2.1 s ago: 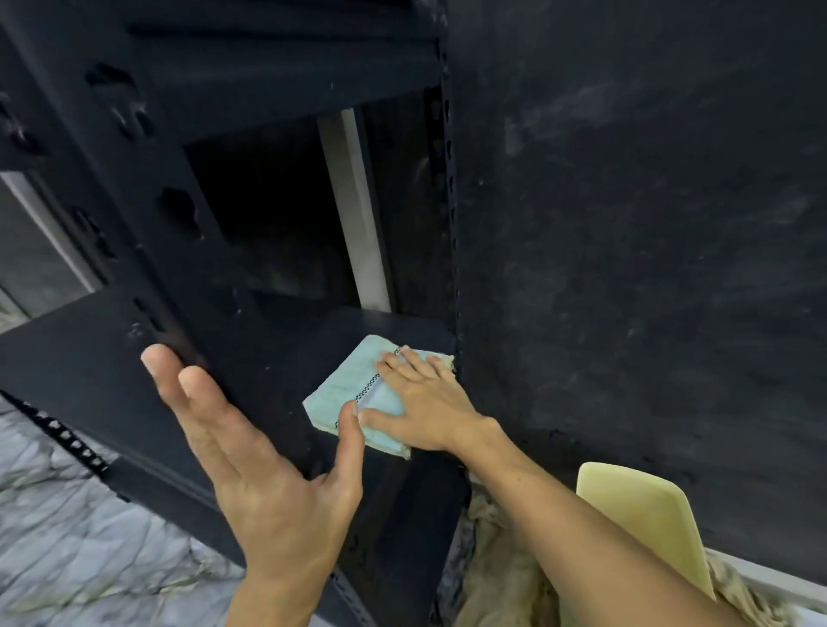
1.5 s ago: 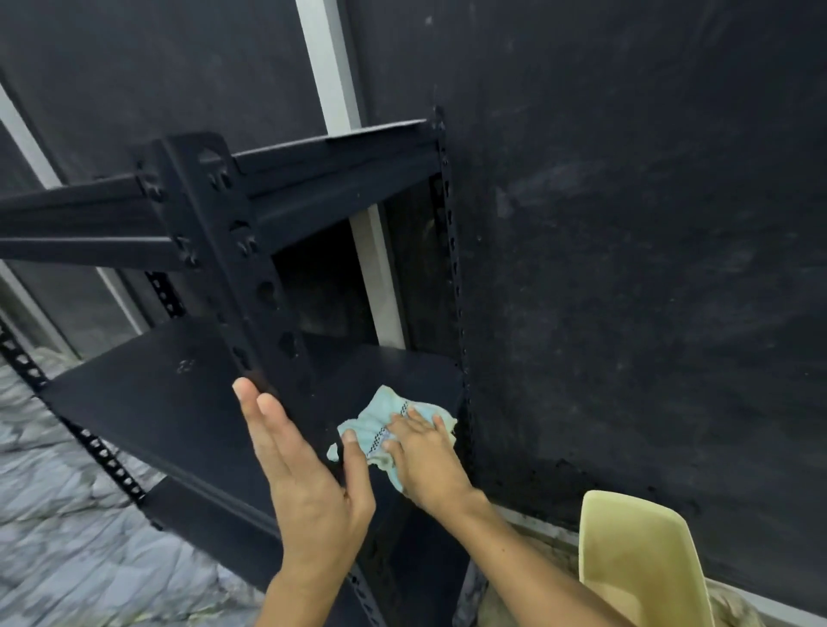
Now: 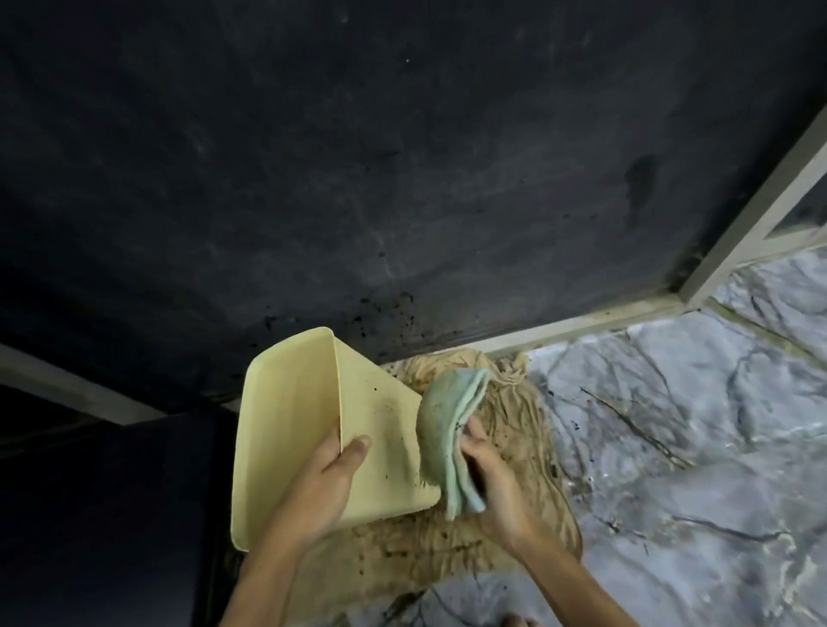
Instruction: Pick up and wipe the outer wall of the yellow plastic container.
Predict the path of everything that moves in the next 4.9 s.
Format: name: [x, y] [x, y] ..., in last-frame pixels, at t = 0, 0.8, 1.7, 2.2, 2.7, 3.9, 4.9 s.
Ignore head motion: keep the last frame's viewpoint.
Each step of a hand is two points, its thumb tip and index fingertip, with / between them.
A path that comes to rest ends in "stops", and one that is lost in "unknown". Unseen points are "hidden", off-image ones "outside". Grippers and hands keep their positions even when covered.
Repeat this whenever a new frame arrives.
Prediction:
light blue rag: [451, 437] [386, 412] [392, 422] [403, 455] [337, 398] [406, 424] [356, 416]
yellow plastic container: [329, 440] [337, 429] [315, 445] [317, 441] [320, 447] [332, 441] [373, 444]
left hand: [367, 436]/[369, 414] [375, 406]/[395, 402] [303, 417]/[321, 438] [307, 409]/[330, 432] [299, 417]/[321, 435] [346, 329]/[343, 343] [315, 425]/[349, 427]
right hand: [453, 435]/[441, 402] [371, 424]/[370, 376] [396, 417]/[399, 391] [405, 472]/[405, 436] [335, 407]/[323, 367] [406, 433]/[406, 398] [330, 418]/[329, 378]

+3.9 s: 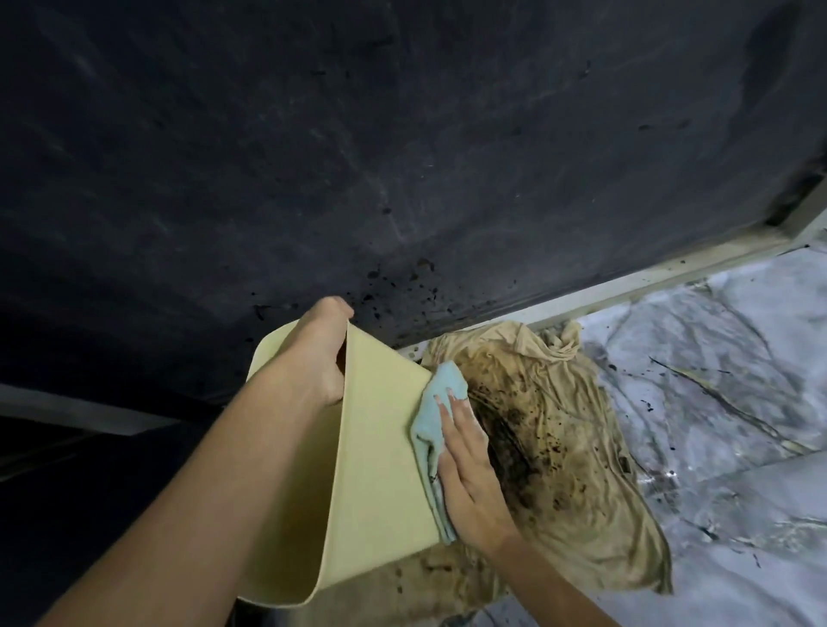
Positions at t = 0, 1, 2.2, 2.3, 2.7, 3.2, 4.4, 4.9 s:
light blue rag: [439, 440] [376, 437] [483, 409] [480, 405] [448, 412] [526, 425] [369, 434] [387, 435]
yellow plastic container: [346, 463] [397, 465] [394, 462] [394, 457] [403, 463] [395, 470] [411, 493] [388, 454]
left hand: [350, 316]/[347, 336] [318, 450]/[366, 443] [328, 451]/[342, 443] [316, 452]/[338, 437] [339, 460]/[349, 447] [318, 394]/[334, 412] [335, 491]/[350, 470] [367, 527]/[368, 473]
right hand: [440, 441]/[437, 396] [337, 439]/[334, 383] [440, 397]/[440, 349] [462, 390]/[468, 343] [403, 435]/[396, 372] [519, 402]/[505, 372] [317, 424]/[319, 388] [354, 417]/[352, 362]

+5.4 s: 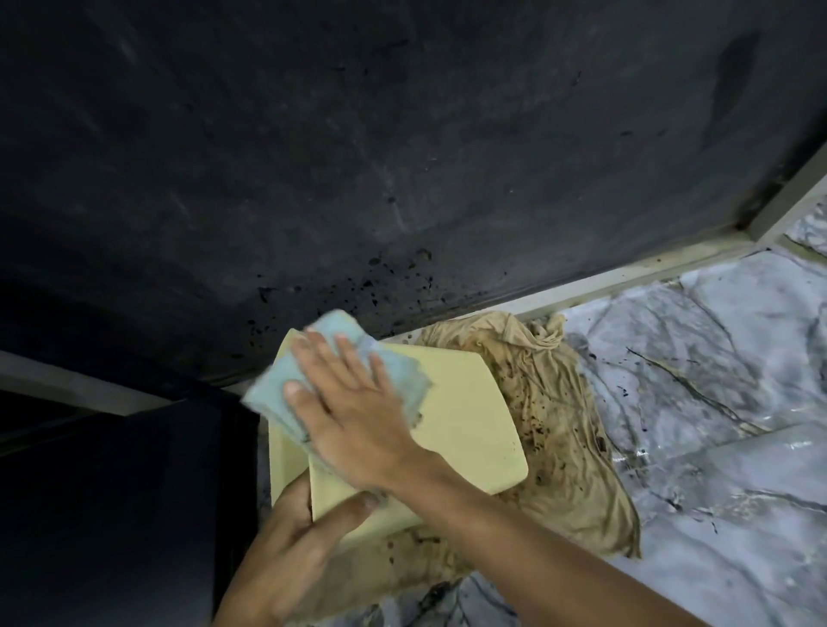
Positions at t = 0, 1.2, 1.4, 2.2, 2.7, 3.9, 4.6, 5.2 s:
light blue rag: [336, 385] [439, 442] [476, 416] [491, 416] [588, 394] [425, 368] [462, 373] [505, 379]
yellow plastic container: [394, 437] [384, 442] [380, 437] [382, 448] [404, 405] [395, 412] [381, 417] [393, 416]
left hand: [375, 501]/[379, 474] [373, 491]/[368, 459] [380, 487]/[372, 454] [344, 335]/[352, 373] [364, 398]/[373, 384] [358, 428]/[370, 413] [337, 434]/[348, 411] [352, 443]/[329, 368]
right hand: [296, 385]/[298, 337] [427, 456]/[425, 401] [476, 406]/[484, 373] [492, 411]/[487, 376] [616, 370]/[583, 372] [405, 378]/[403, 331] [444, 374]/[438, 332] [517, 365]/[502, 352]

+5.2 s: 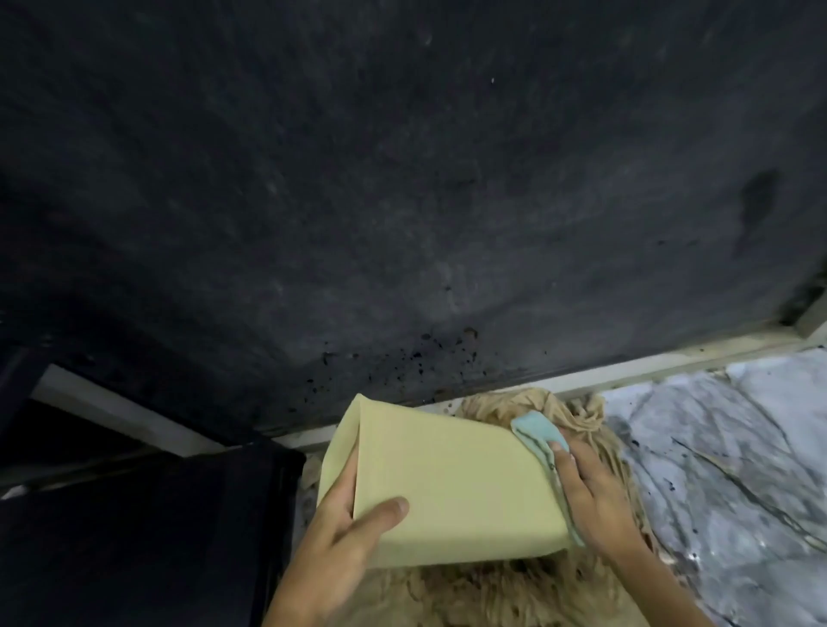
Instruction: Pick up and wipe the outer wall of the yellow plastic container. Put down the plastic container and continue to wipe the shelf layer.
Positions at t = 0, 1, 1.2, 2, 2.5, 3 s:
light blue rag: [545, 459] [581, 432] [586, 440] [167, 435] outside outside
yellow plastic container: [439, 486] [415, 486] [395, 502] [345, 472] stops
left hand: [403, 509]/[384, 434] [386, 552]/[488, 524] [388, 580]/[474, 574] unknown
right hand: [558, 447]/[542, 431] [607, 452]/[595, 393] [610, 461]/[598, 410] [164, 461]/[212, 340] outside outside

